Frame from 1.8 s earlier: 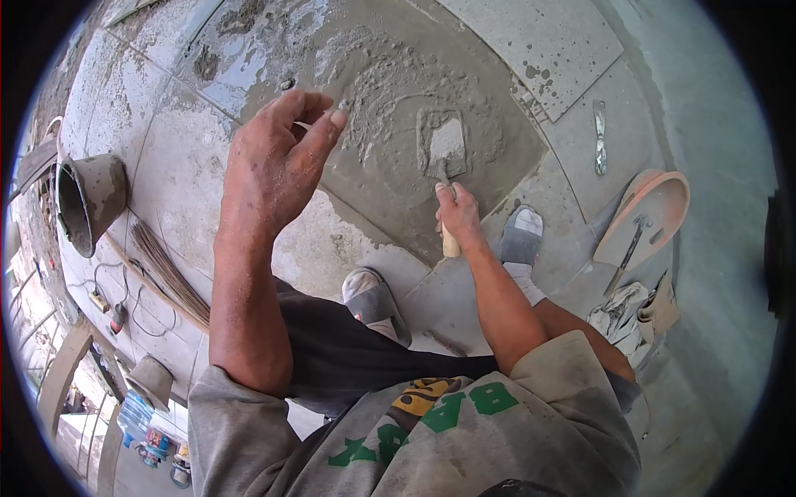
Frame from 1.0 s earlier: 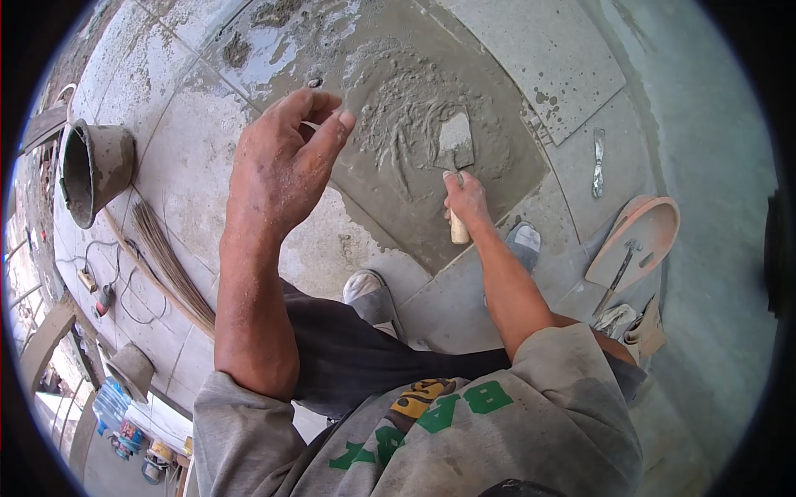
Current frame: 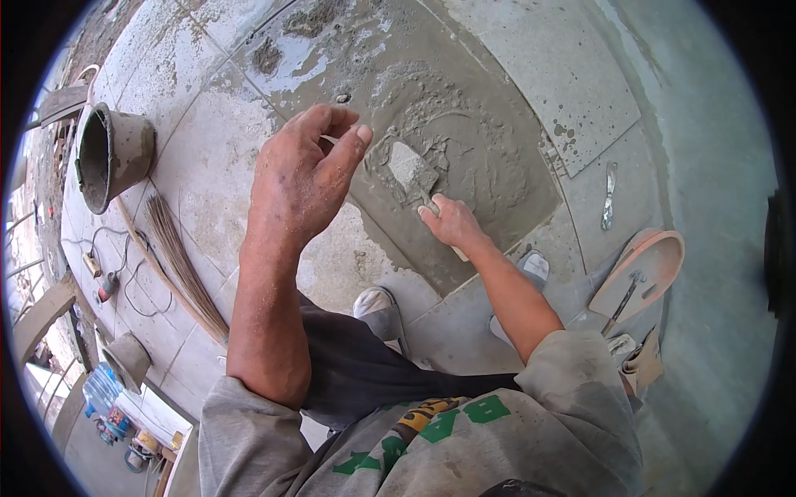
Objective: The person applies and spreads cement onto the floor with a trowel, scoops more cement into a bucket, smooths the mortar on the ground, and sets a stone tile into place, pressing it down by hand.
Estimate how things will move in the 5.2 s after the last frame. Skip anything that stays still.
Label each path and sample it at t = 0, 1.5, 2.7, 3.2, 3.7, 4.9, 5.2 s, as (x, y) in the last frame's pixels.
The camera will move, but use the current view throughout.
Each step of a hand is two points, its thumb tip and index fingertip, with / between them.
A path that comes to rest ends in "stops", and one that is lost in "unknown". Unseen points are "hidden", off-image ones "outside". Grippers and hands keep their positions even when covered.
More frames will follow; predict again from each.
cement trowel with wooden handle: (418, 183) (364, 38) (334, 25) (317, 19) (322, 26) (261, 45) (269, 67)
left hand: (365, 131)/(346, 123) (249, 161)/(231, 163) (251, 159)/(229, 160) unknown
right hand: (425, 211)/(439, 202) (365, 57)/(377, 72) (329, 37)/(349, 49) (317, 40)/(341, 37) (327, 32)/(338, 46) (263, 51)/(281, 61) (274, 75)/(294, 79)

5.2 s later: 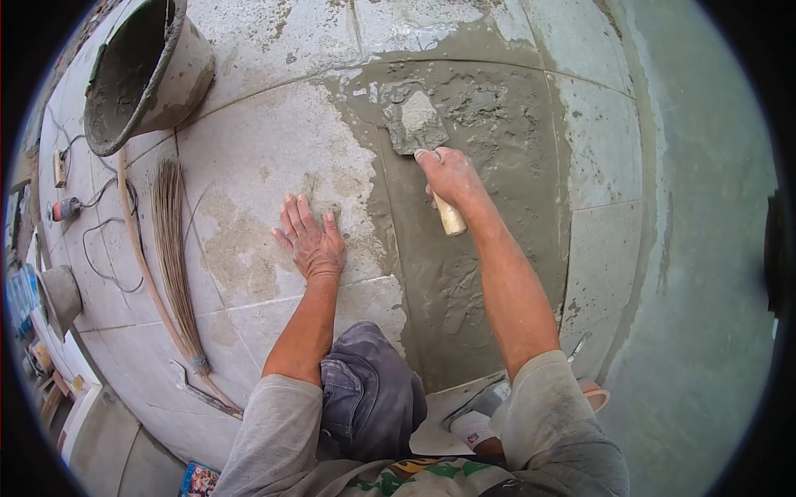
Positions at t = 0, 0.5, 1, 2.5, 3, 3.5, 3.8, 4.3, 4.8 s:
cement trowel with wooden handle: (418, 135) (432, 138) (493, 136) (515, 175) (515, 173) (477, 128) (503, 131) (514, 188) (481, 167)
right hand: (422, 155)/(432, 169) (427, 168)/(442, 176) (485, 153)/(490, 164) (521, 193)/(518, 211) (530, 194)/(526, 214) (480, 143)/(480, 165) (499, 147)/(499, 165) (515, 206)/(508, 222) (488, 192)/(484, 206)

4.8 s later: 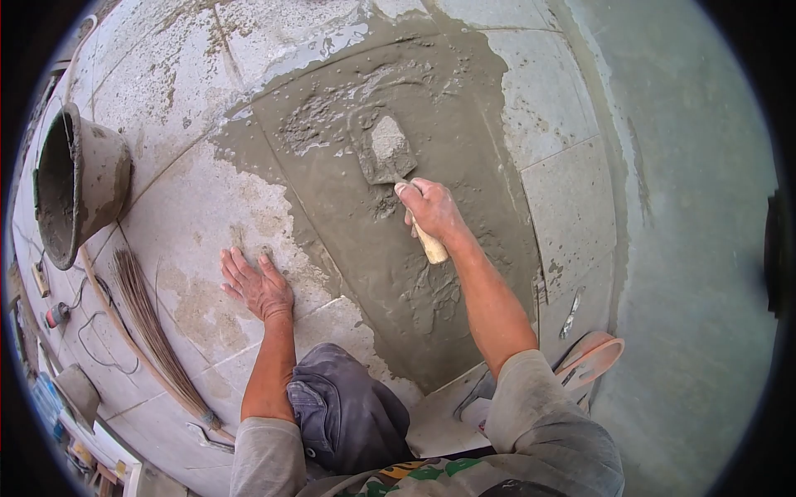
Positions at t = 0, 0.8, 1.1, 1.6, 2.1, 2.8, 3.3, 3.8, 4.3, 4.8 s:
cement trowel with wooden handle: (389, 163) (498, 99) (524, 85) (502, 68) (442, 48) (403, 88) (393, 120) (422, 200) (436, 223) (476, 265)
right hand: (402, 187)/(407, 201) (499, 120)/(514, 121) (518, 97)/(534, 100) (498, 82)/(515, 83) (449, 67)/(467, 64) (412, 109)/(423, 119) (392, 145)/(407, 143) (427, 229)/(439, 224) (438, 253)/(439, 266) (471, 286)/(462, 296)

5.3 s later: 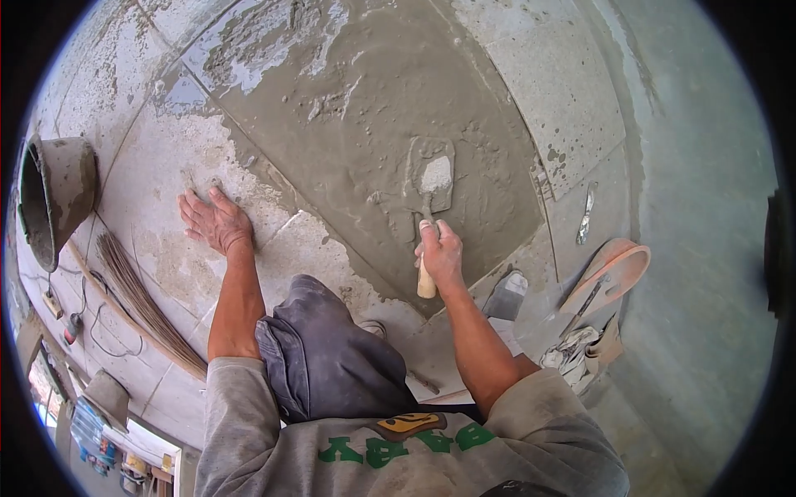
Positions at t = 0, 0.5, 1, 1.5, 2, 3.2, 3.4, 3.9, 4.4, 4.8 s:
cement trowel with wooden handle: (429, 191) (440, 224) (448, 189) (495, 216) (425, 165) (430, 211) (435, 201) (464, 253) (429, 256) (446, 278)
right hand: (419, 218)/(421, 228) (442, 259)/(442, 272) (447, 216)/(443, 231) (491, 236)/(478, 246) (425, 196)/(424, 211) (434, 246)/(448, 234) (444, 227)/(454, 225) (465, 280)/(472, 279) (436, 288)/(437, 296) (443, 307)/(440, 316)

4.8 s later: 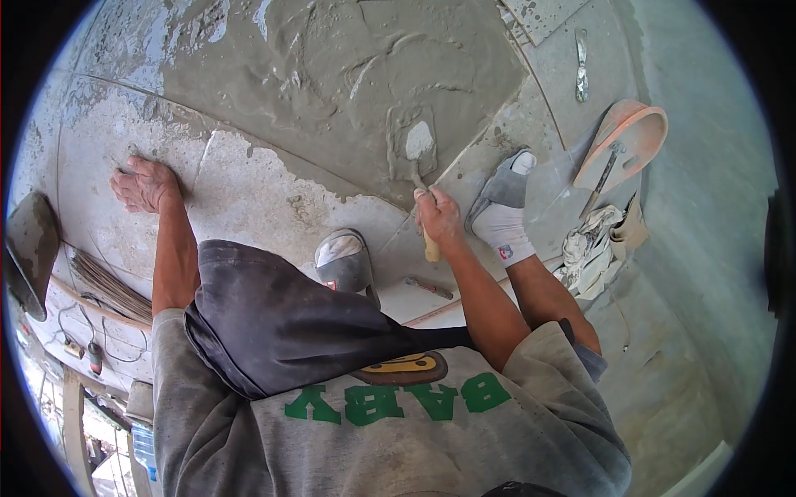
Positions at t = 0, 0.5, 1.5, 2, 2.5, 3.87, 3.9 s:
cement trowel with wooden handle: (414, 157) (438, 195) (464, 243) (456, 203) (406, 234) (454, 126) (447, 135)
right hand: (417, 193)/(420, 205) (438, 238)/(450, 236) (470, 271)/(479, 277) (458, 250)/(472, 244) (418, 270)/(429, 264) (456, 159)/(454, 173) (450, 168)/(449, 183)

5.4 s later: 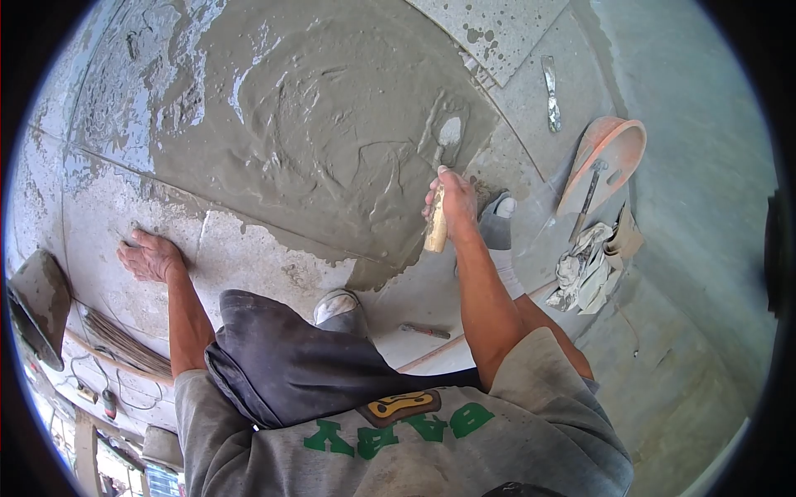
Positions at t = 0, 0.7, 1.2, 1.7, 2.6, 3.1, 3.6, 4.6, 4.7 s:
cement trowel with wooden handle: (444, 147) (377, 82) (260, 120) (388, 202) (377, 194) (359, 156) (279, 115) (139, 86) (135, 75)
right hand: (447, 169)/(438, 186) (374, 108)/(368, 128) (277, 142)/(298, 155) (402, 234)/(416, 231) (379, 229)/(380, 245) (364, 191)/(368, 208) (291, 144)/(303, 166) (150, 94)/(172, 99) (141, 85)/(166, 83)

